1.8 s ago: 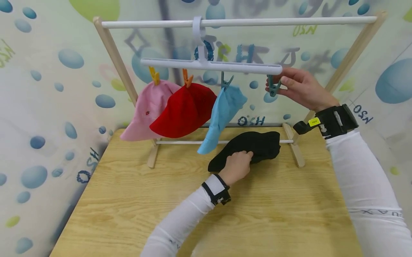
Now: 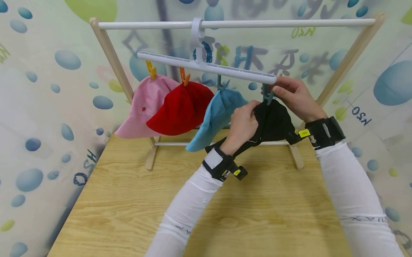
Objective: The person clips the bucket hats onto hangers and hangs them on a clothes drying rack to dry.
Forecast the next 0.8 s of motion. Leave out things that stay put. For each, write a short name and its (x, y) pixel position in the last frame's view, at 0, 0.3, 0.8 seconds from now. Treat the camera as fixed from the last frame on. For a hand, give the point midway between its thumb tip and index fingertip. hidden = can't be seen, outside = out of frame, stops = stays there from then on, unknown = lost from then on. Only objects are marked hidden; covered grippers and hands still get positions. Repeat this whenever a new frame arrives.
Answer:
left hand: (254, 107) (254, 109) (252, 117)
right hand: (266, 85) (268, 83) (276, 80)

